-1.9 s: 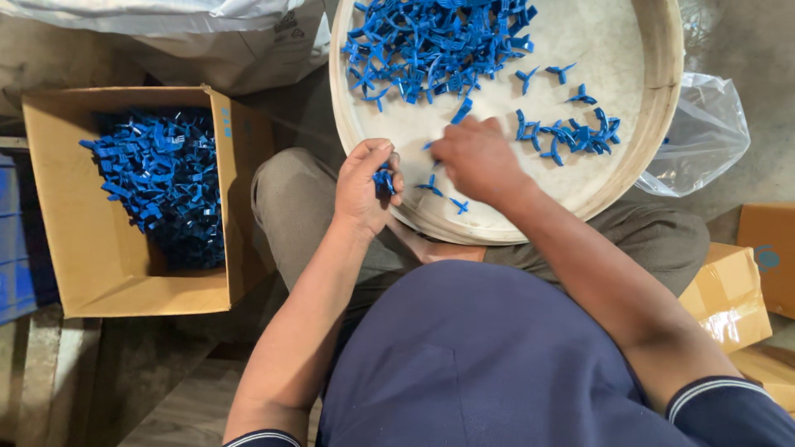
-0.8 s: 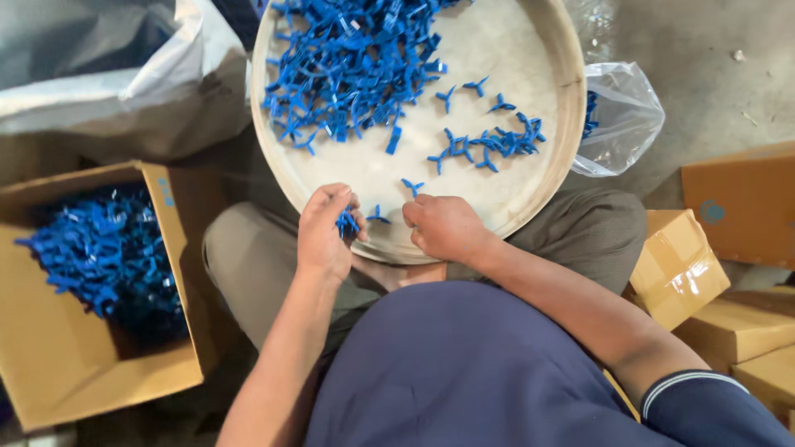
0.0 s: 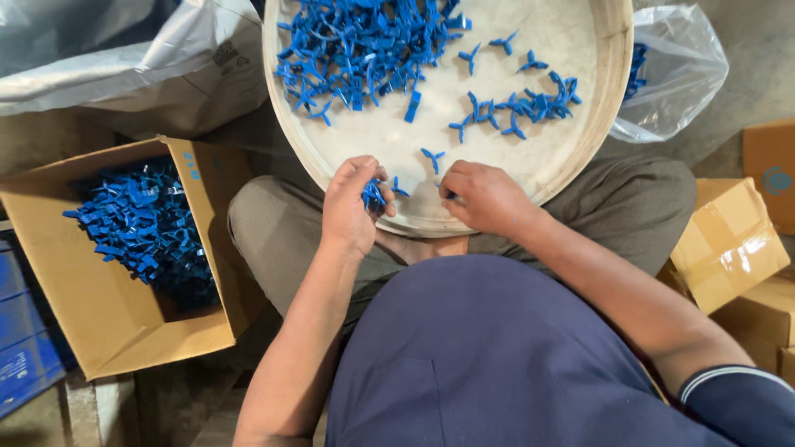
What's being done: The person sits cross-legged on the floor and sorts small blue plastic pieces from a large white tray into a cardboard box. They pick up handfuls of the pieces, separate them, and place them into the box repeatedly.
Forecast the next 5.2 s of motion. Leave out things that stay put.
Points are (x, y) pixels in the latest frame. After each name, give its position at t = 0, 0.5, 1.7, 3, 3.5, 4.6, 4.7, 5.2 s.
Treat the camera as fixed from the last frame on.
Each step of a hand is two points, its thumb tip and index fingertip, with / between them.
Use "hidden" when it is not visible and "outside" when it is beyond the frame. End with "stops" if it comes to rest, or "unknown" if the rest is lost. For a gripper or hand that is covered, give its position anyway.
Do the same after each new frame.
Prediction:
handful of blue plastic pieces: (373, 196) (389, 192) (362, 157) (354, 156) (365, 149) (382, 171) (386, 178) (378, 151)
blue three-pronged plastic piece: (448, 195) (422, 184) hidden hidden hidden hidden hidden hidden
left hand: (368, 166)/(374, 166) (364, 159)/(389, 164) (379, 142)/(370, 139) (376, 141)/(364, 137) (388, 129)/(392, 130) (375, 142)/(379, 141) (387, 136)/(390, 146) (393, 140)/(394, 136)
right hand: (448, 205)/(449, 197) (421, 205)/(433, 182) (447, 92)/(466, 66) (473, 145)/(471, 133) (445, 167)/(440, 154) (440, 158)/(437, 144) (437, 162)/(433, 152) (465, 131)/(469, 108)

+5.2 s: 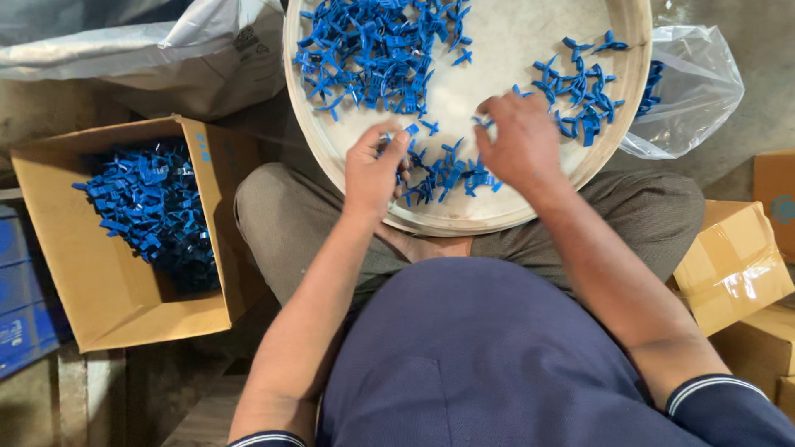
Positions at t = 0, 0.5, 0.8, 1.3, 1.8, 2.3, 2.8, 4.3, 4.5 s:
handful of blue plastic pieces: (389, 149) (392, 176) (392, 175) (391, 177) (390, 176) (386, 166) (407, 184) (391, 180) (391, 179)
blue three-pronged plastic piece: (430, 127) (430, 127) (430, 127) (460, 141) (465, 136) hidden hidden hidden hidden
blue three-pronged plastic piece: (483, 123) (473, 137) hidden hidden hidden hidden hidden hidden hidden
small blue plastic piece: hidden hidden hidden hidden hidden hidden hidden (481, 195) (483, 171)
left hand: (403, 139)/(405, 135) (403, 141)/(396, 147) (398, 141)/(398, 144) (397, 140)/(399, 141) (395, 140)/(397, 140) (370, 126)/(392, 134) (416, 145)/(419, 150) (387, 147)/(392, 158) (384, 147)/(392, 159)
right hand: (474, 133)/(479, 111) (480, 143)/(480, 134) (456, 131)/(457, 122) (458, 149)/(465, 139) (466, 142)/(473, 125) (437, 172)/(436, 141) (465, 179)/(468, 160) (474, 202)/(489, 194) (480, 181)/(483, 165)

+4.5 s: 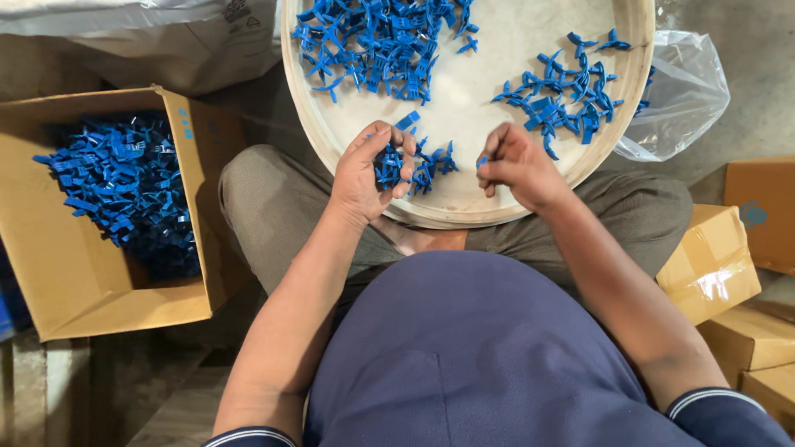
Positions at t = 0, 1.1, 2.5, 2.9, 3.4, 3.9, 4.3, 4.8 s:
small bunch of blue plastic pieces: hidden hidden hidden hidden hidden hidden (391, 182) (401, 164)
left hand: (384, 130)/(391, 144) (382, 128)/(389, 141) outside (418, 183)/(422, 168) (450, 190)/(471, 153) (443, 184)/(439, 184) (394, 157)/(404, 146) (390, 143)/(401, 141)
right hand: (478, 172)/(482, 156) (457, 178)/(459, 162) (456, 163)/(449, 146) (477, 170)/(472, 152) (473, 189)/(474, 180) (474, 172)/(481, 168) (484, 123)/(500, 122) (439, 157)/(443, 130)

